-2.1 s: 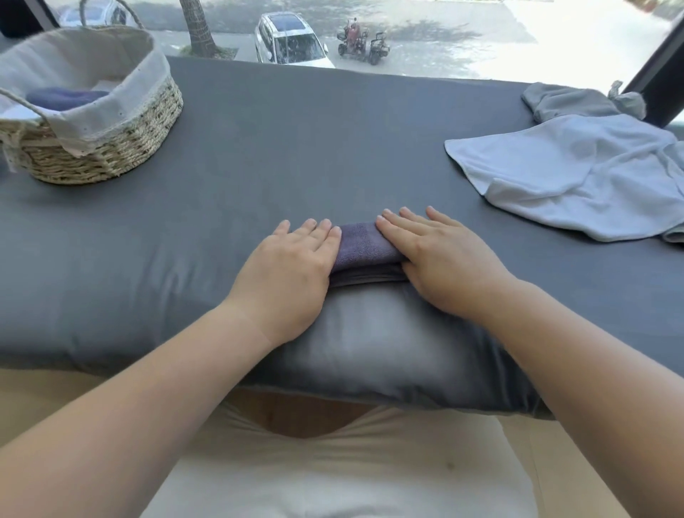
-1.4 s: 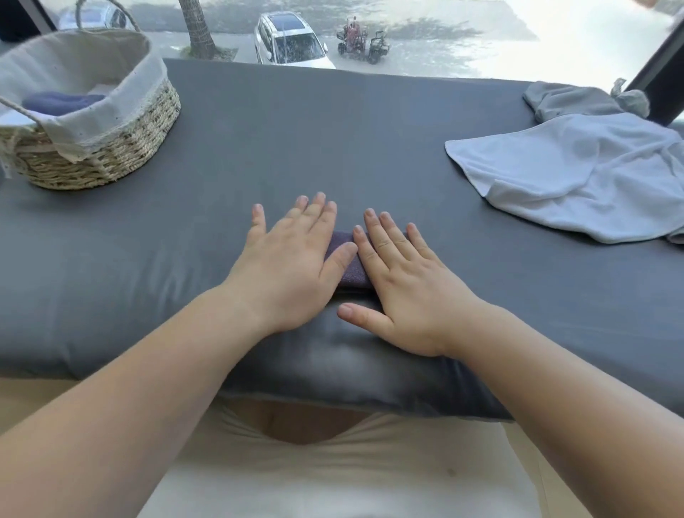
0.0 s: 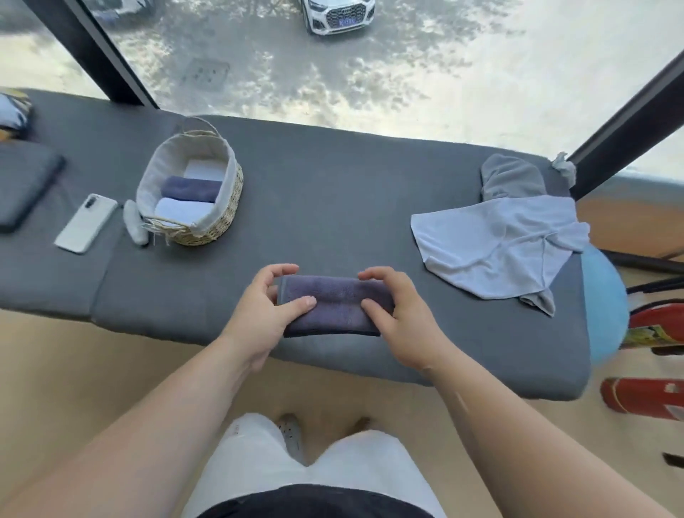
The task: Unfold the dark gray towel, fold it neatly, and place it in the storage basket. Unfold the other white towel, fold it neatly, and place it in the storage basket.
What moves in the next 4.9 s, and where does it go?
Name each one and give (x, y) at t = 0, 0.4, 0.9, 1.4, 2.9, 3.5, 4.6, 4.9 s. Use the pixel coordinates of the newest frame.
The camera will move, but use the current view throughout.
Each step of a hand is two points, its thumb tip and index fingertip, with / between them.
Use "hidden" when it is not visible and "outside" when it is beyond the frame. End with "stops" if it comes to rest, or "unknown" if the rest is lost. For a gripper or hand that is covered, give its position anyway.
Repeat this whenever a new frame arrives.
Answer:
dark gray towel: (335, 304) (296, 267) (160, 196) (159, 159) (201, 166) (207, 171) (201, 169) (201, 169)
left hand: (313, 301)/(299, 272) (269, 261)/(249, 225) (131, 194)/(133, 170) (137, 165)/(124, 151) (198, 183)/(203, 159) (209, 190)/(208, 165) (312, 214)/(309, 191) (409, 240)/(408, 218)
right hand: (367, 303)/(358, 280) (335, 257)/(337, 232) (188, 194)/(179, 178) (187, 167)/(167, 158) (199, 174)/(221, 161) (190, 170)/(227, 168) (345, 219)/(364, 220) (442, 266)/(453, 269)

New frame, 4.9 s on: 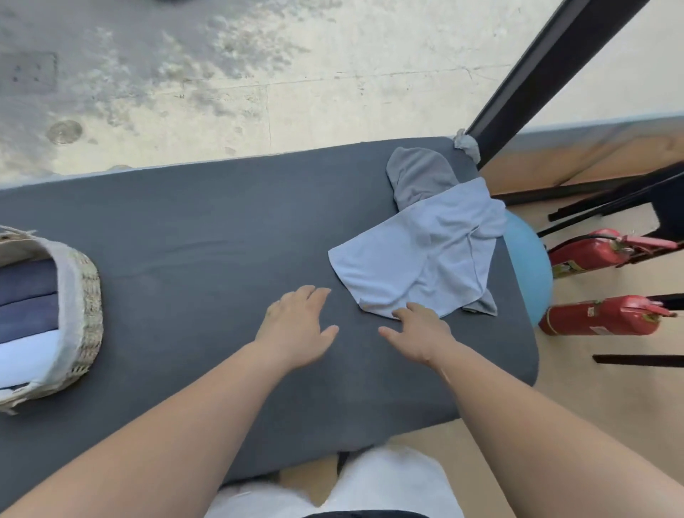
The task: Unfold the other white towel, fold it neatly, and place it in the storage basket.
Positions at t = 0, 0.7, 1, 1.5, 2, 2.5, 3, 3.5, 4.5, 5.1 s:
white towel: (422, 252) (417, 258) (408, 282) (382, 314) (264, 330) (255, 415) (279, 390) (270, 331) (253, 330) (252, 336)
left hand: (336, 323)/(326, 287) (372, 339)/(366, 330) (374, 369)/(357, 322) (332, 340)/(343, 342) (178, 358)/(166, 365) (107, 485)/(85, 495) (174, 346)/(172, 357) (202, 289)/(185, 262) (304, 318)/(286, 288) (305, 319)/(286, 288)
right hand: (381, 327)/(393, 316) (424, 322)/(424, 325) (395, 340)/(377, 341) (386, 379)/(376, 374) (358, 383)/(356, 382) (339, 412)/(348, 430) (343, 319)/(355, 329) (316, 250)/(321, 234) (374, 293)/(371, 304) (360, 297)/(370, 287)

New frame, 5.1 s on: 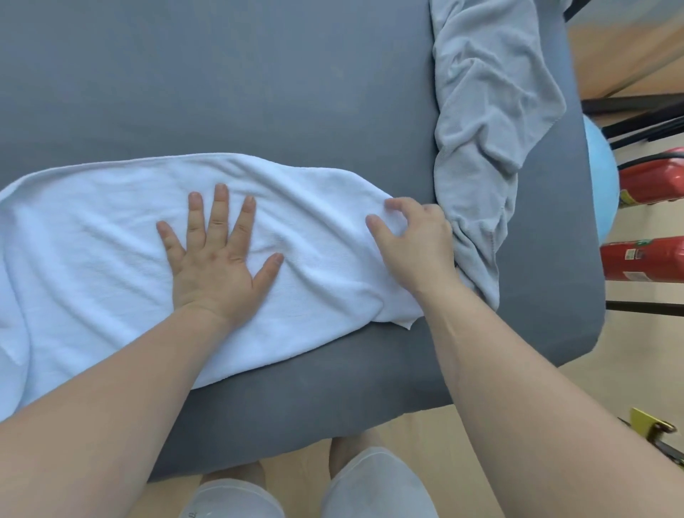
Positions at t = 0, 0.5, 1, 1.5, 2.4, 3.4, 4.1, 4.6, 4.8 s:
white towel: (203, 272) (199, 271) (201, 254) (202, 250) (215, 260) (229, 266) (185, 274) (152, 276) (151, 273)
left hand: (276, 250)/(243, 197) (296, 232)/(272, 182) (328, 219)/(309, 165) (350, 214)/(344, 178) (341, 320)/(329, 337) (80, 289)/(48, 266) (14, 315)/outside (8, 359)/outside outside
right hand: (369, 217)/(384, 202) (392, 192)/(387, 189) (384, 174)/(390, 131) (396, 276)/(412, 266) (406, 327)/(392, 318) (218, 275)/(224, 220) (37, 289)/(40, 229) outside outside

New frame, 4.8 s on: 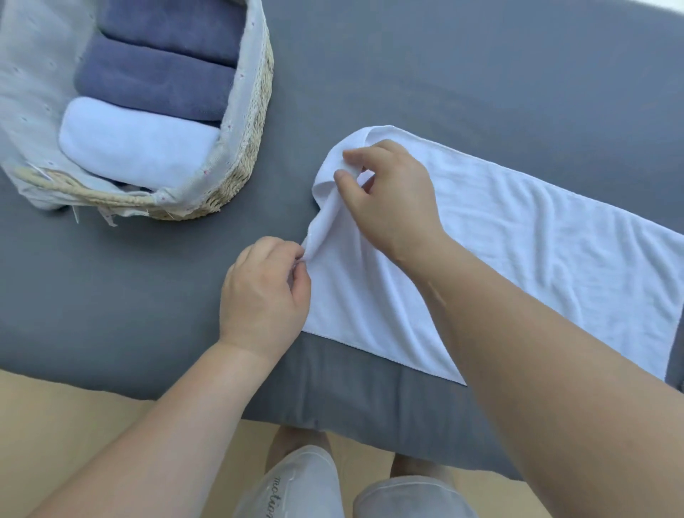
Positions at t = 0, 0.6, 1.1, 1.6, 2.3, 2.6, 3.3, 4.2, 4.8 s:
white towel: (486, 267) (482, 277) (514, 298) (540, 299) (573, 302) (560, 304) (570, 304) (441, 274) (440, 272)
left hand: (293, 266)/(295, 264) (271, 290)/(271, 296) (323, 334)/(318, 344) (520, 369)/(523, 375) (591, 394)/(593, 388) (619, 387)/(591, 383) (432, 332)/(413, 345) (421, 339)/(396, 342) (453, 368)/(457, 368)
right hand: (343, 169)/(345, 155) (387, 148)/(378, 109) (444, 141)/(417, 112) (601, 216)/(583, 190) (654, 246)/(647, 210) (603, 256)/(618, 227) (450, 209)/(464, 197) (484, 214)/(489, 196) (501, 228)/(504, 196)

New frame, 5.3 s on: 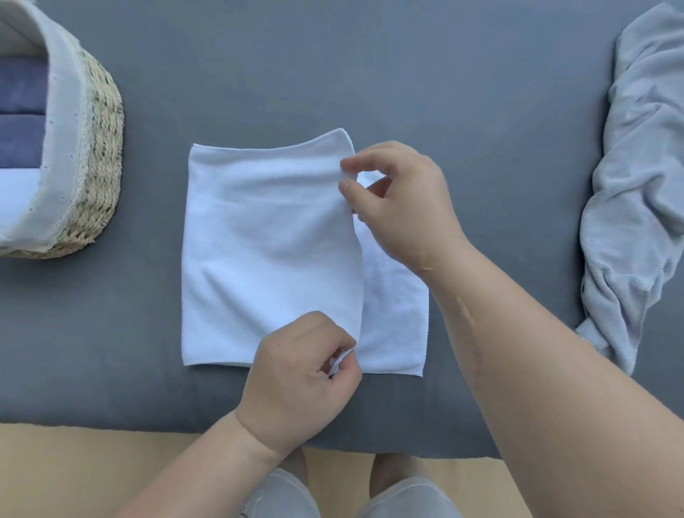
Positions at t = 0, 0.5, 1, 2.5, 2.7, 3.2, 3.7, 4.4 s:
white towel: (294, 256) (319, 261) (334, 263) (331, 262) (331, 263) (334, 203) (328, 248) (327, 256)
left hand: (335, 349)/(339, 356) (398, 355)/(397, 357) (415, 360)/(414, 364) (265, 155)/(268, 146) (268, 150)/(272, 151) (248, 82)/(253, 83) (218, 283)/(236, 280) (258, 283)/(262, 275)
right hand: (347, 180)/(342, 168) (409, 214)/(409, 189) (444, 210)/(439, 186) (391, 166)/(380, 151) (389, 168)/(388, 158) (426, 107)/(414, 108) (426, 286)/(405, 282) (364, 287)/(379, 290)

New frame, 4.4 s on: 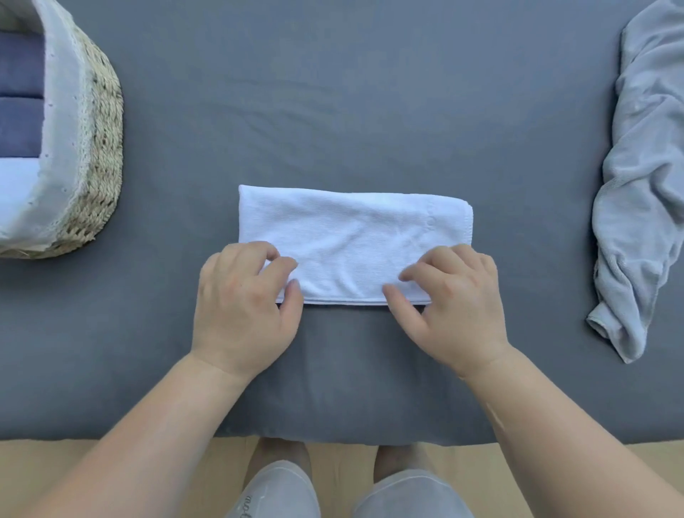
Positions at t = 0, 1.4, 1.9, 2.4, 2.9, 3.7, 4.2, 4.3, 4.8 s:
white towel: (355, 249) (355, 247) (356, 249) (363, 247) (428, 246) (424, 249) stops
left hand: (283, 279)/(286, 270) (262, 236)/(217, 192) (268, 232)/(249, 228) (285, 224)/(282, 195) (462, 229)/(471, 203) (443, 263)/(410, 197) (440, 276)/(405, 195) (436, 274)/(404, 197) (430, 265)/(387, 195)
right hand: (394, 279)/(406, 282) (328, 249)/(373, 182) (312, 253)/(367, 196) (329, 241)/(363, 192) (507, 231)/(471, 226) (464, 245)/(478, 225) (410, 260)/(434, 205) (411, 259)/(434, 204) (436, 239)/(441, 192)

